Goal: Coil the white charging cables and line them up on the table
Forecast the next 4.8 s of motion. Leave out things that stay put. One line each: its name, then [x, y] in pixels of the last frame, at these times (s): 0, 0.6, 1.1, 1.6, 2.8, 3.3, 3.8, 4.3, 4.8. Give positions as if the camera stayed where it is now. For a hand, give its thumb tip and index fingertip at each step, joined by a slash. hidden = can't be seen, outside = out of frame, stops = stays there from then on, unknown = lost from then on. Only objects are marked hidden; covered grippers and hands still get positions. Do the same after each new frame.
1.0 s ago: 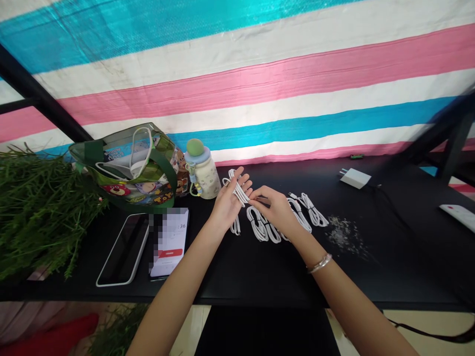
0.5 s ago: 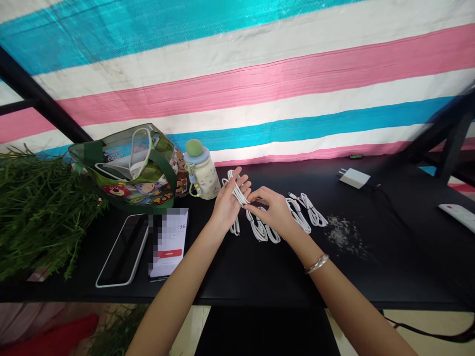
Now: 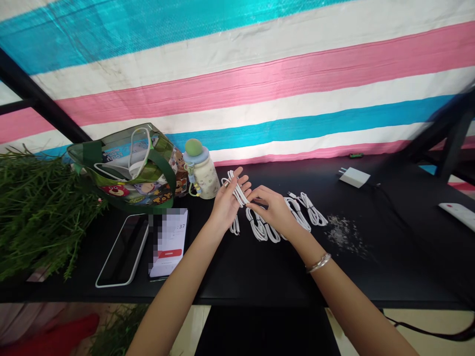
white charging cable: [240, 195] [239, 193] [240, 188] [242, 185] [245, 190] [244, 188] [250, 196] stops
left hand: [235, 177]/[236, 165] [233, 176]/[233, 163] [232, 178]/[236, 172] [229, 178]/[232, 172] [241, 177]/[253, 170] [248, 178]/[257, 174] [259, 183]/[270, 181] [258, 185]/[271, 184] [251, 176]/[257, 193]
right hand: [245, 202]/[246, 208] [244, 201]/[245, 204] [240, 205]/[245, 205] [247, 195]/[252, 193] [248, 193]/[245, 188] [247, 194]/[248, 193] [241, 200]/[246, 198] [244, 200]/[245, 199] [247, 194]/[248, 195]

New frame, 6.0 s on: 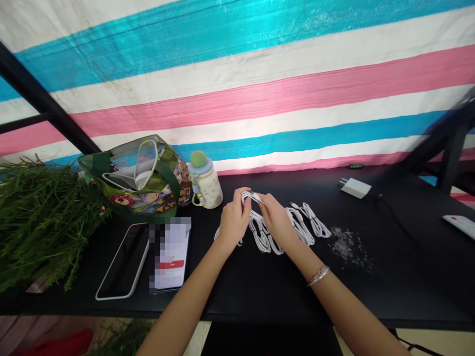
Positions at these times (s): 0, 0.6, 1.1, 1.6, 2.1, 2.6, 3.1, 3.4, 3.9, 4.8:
left hand: [247, 199]/[250, 192] [246, 198]/[252, 189] [246, 197]/[251, 190] [247, 198]/[250, 200] [247, 195]/[250, 199] [247, 195]/[249, 198] [237, 185]/[242, 192] [234, 185]/[240, 191] [233, 186]/[237, 191] [238, 185]/[241, 192]
right hand: [260, 201]/[246, 197] [260, 201]/[246, 193] [260, 201]/[246, 196] [259, 203]/[254, 200] [254, 202]/[255, 199] [259, 199]/[255, 203] [261, 201]/[251, 195] [258, 203]/[252, 195] [258, 201]/[255, 196] [265, 197]/[257, 191]

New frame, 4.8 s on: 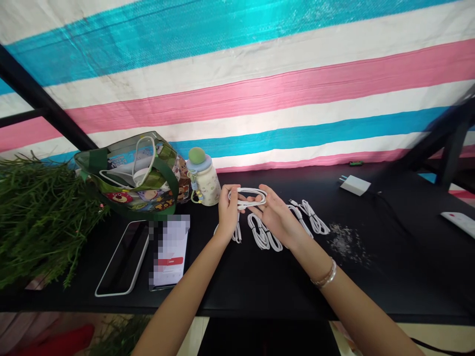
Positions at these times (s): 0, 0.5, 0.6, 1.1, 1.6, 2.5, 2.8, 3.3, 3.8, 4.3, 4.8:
white charging cable: [251, 197] [251, 197] [252, 197] [260, 203] [266, 206] [269, 213] [270, 211] [271, 212] [273, 210] stops
left hand: [237, 182]/[240, 189] [240, 182]/[243, 188] [241, 183]/[244, 187] [248, 196]/[253, 193] [259, 204]/[261, 196] [278, 224]/[280, 217] [275, 215]/[274, 221] [278, 222]/[277, 216] [276, 220]/[276, 212] [272, 211]/[274, 207] [267, 207]/[273, 205]
right hand: [264, 194]/[256, 188] [266, 194]/[263, 190] [268, 193]/[263, 189] [270, 184]/[269, 194] [279, 183]/[279, 194] [269, 191]/[271, 199] [272, 188]/[274, 196] [272, 189]/[274, 196] [280, 185]/[282, 191] stops

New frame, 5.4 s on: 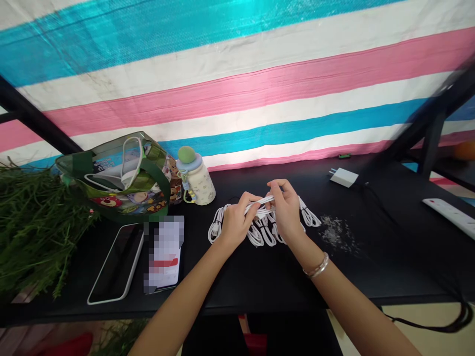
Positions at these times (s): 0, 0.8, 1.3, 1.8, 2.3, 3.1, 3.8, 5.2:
white charging cable: [260, 203] [227, 183] [225, 183] [228, 184] [232, 185] [248, 194] [250, 194] [246, 191]
black twist tie: hidden hidden hidden hidden hidden hidden [253, 180] [263, 178]
left hand: [257, 201]/[261, 202] [215, 179]/[220, 185] [214, 180]/[219, 185] [216, 184]/[221, 186] [222, 185]/[224, 186] [238, 192]/[241, 194] [238, 192]/[242, 194] [234, 189]/[238, 191]
right hand: [268, 179]/[268, 187] [245, 207]/[236, 211] [233, 200]/[228, 199] [231, 199]/[227, 198] [224, 201]/[219, 199] [244, 190]/[240, 189] [252, 189]/[245, 183] [260, 179]/[259, 183]

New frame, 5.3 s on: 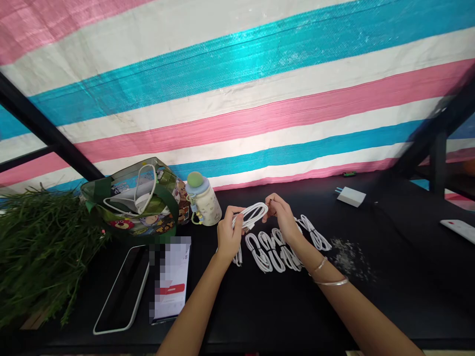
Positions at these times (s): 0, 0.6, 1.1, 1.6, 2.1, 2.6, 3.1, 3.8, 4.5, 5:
white charging cable: [252, 214] [250, 212] [251, 213] [252, 214] [252, 214] [255, 217] [257, 217] [252, 214] [244, 209] [242, 209]
black twist tie: [269, 202] [266, 203] hidden hidden hidden hidden hidden hidden [250, 215] [249, 215]
left hand: [240, 213]/[245, 213] [240, 211]/[244, 212] [241, 211]/[244, 214] [242, 211]/[244, 215] [242, 211]/[244, 215] [248, 210]/[246, 218] [251, 209]/[251, 214] [246, 205]/[250, 207] [236, 205]/[236, 208] [233, 207]/[233, 209]
right hand: [268, 202]/[266, 206] [256, 202]/[258, 209] [257, 202]/[258, 207] [264, 199]/[262, 198] [263, 201]/[256, 202] [254, 209]/[254, 210] [250, 214]/[249, 210] [247, 212]/[248, 214] [243, 215]/[253, 210] [246, 216]/[251, 215]

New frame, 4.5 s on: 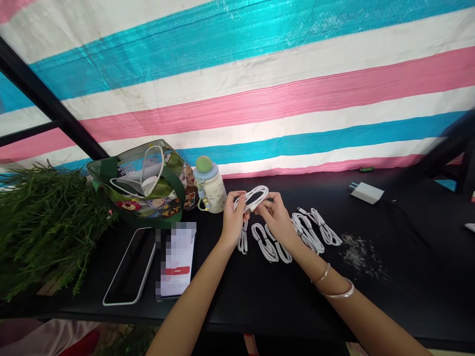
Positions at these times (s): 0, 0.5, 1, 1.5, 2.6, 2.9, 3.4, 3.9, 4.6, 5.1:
white charging cable: [253, 198] [251, 198] [251, 199] [254, 203] [254, 210] [253, 208] [252, 205] [252, 205] [254, 205] [257, 200]
left hand: [245, 192]/[244, 196] [242, 195]/[241, 196] [240, 198]/[240, 197] [245, 202]/[248, 201] [257, 213]/[258, 205] [255, 211]/[257, 202] [252, 208]/[255, 200] [252, 208]/[255, 201] [253, 207]/[255, 203] [253, 202]/[256, 196]
right hand: [252, 203]/[262, 199] [256, 204]/[261, 204] [258, 202]/[255, 211] [261, 200]/[257, 208] [259, 200]/[260, 206] [257, 202]/[258, 208] [256, 201]/[256, 205] [259, 201]/[256, 205] [258, 203]/[257, 208] [260, 203]/[261, 211]

